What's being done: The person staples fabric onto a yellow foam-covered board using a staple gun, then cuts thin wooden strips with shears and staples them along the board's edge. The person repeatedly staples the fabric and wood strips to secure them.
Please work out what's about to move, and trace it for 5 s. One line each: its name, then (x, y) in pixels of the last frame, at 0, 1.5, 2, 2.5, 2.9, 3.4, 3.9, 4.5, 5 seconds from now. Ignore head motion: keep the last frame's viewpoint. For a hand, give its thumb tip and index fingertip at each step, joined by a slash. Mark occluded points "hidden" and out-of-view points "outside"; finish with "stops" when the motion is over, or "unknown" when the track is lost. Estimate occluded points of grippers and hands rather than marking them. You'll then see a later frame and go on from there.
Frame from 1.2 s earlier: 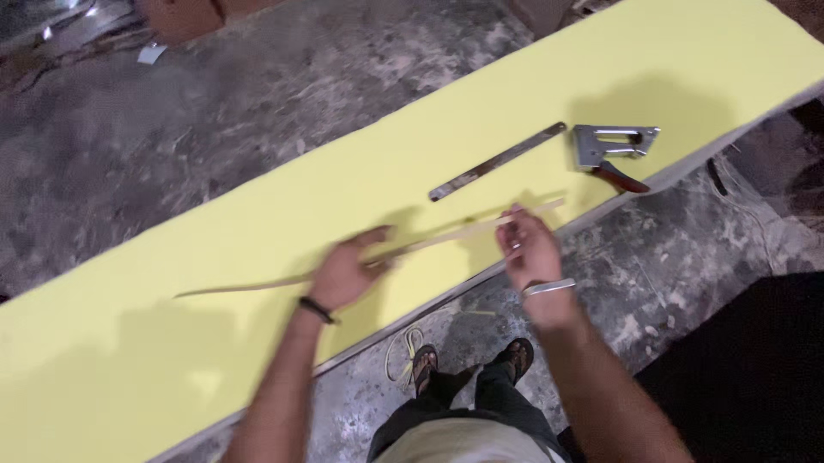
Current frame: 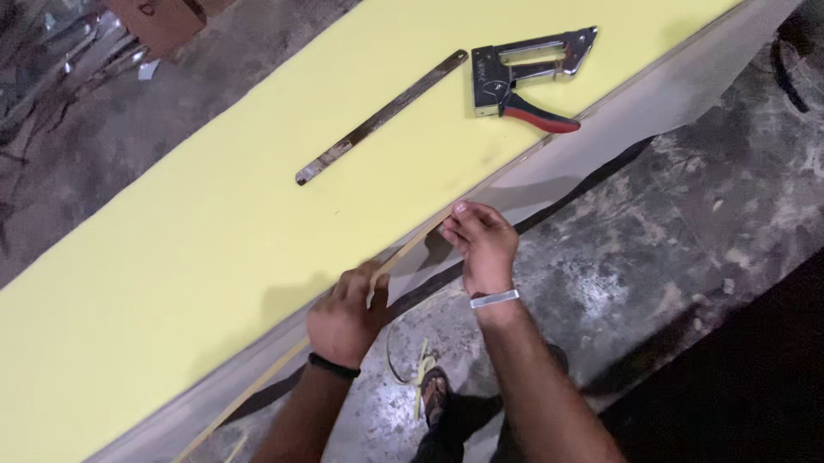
metal staple gun with red handle: (528, 80) (500, 135) (467, 260) (459, 255) (445, 262) (439, 266) (443, 267) (448, 259) (431, 270)
thin wooden strip: (251, 390) (241, 373) (248, 368) (252, 368) (254, 366) (261, 345) (266, 332) stops
left hand: (380, 279)/(373, 269) (407, 251)/(398, 251) (409, 247)/(399, 251) (412, 250)/(405, 246) (365, 275)/(363, 270) (354, 278)/(355, 269) stops
right hand: (460, 208)/(461, 207) (473, 189)/(502, 134) (459, 281)/(460, 253) (457, 262)/(455, 252) (453, 289)/(443, 262) (447, 290)/(439, 260) (449, 292)/(439, 257) (444, 267)/(444, 257) (435, 277)/(433, 269)

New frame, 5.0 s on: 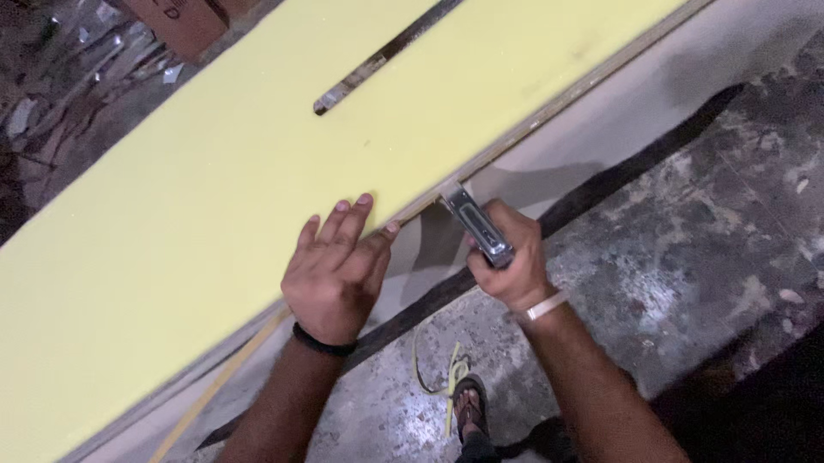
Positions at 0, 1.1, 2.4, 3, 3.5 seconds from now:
metal staple gun with red handle: (478, 225) (457, 237) (477, 239) (479, 251) (482, 238)
thin wooden strip: (294, 301) (274, 311) (275, 324) (309, 302) (331, 289)
left hand: (386, 241)/(387, 227) (363, 258)/(361, 245) (366, 267)/(363, 253) (363, 267)/(364, 260) (384, 260)/(384, 246)
right hand: (477, 241)/(476, 230) (461, 267)/(450, 236) (475, 279)/(464, 239) (484, 285)/(474, 239) (483, 271)/(481, 237)

